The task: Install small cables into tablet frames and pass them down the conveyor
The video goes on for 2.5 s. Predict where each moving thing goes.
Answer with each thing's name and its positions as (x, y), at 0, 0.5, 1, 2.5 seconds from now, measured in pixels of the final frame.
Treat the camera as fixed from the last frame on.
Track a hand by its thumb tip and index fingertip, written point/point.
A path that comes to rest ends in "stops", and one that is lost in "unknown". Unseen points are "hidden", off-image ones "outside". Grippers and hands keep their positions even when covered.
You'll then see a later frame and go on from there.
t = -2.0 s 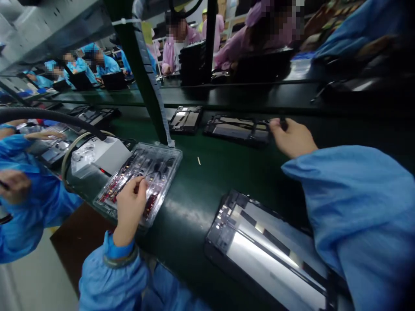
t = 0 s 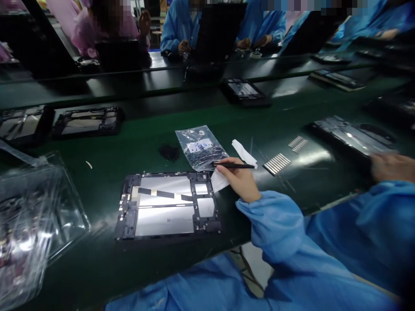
black tweezers: (235, 165) (232, 164) (233, 163) (184, 166)
small thin black cable: hidden hidden (102, 188) (137, 197)
right hand: (217, 166)/(220, 162) (215, 165)/(216, 163) (215, 164)/(217, 163) (165, 172)/(172, 173)

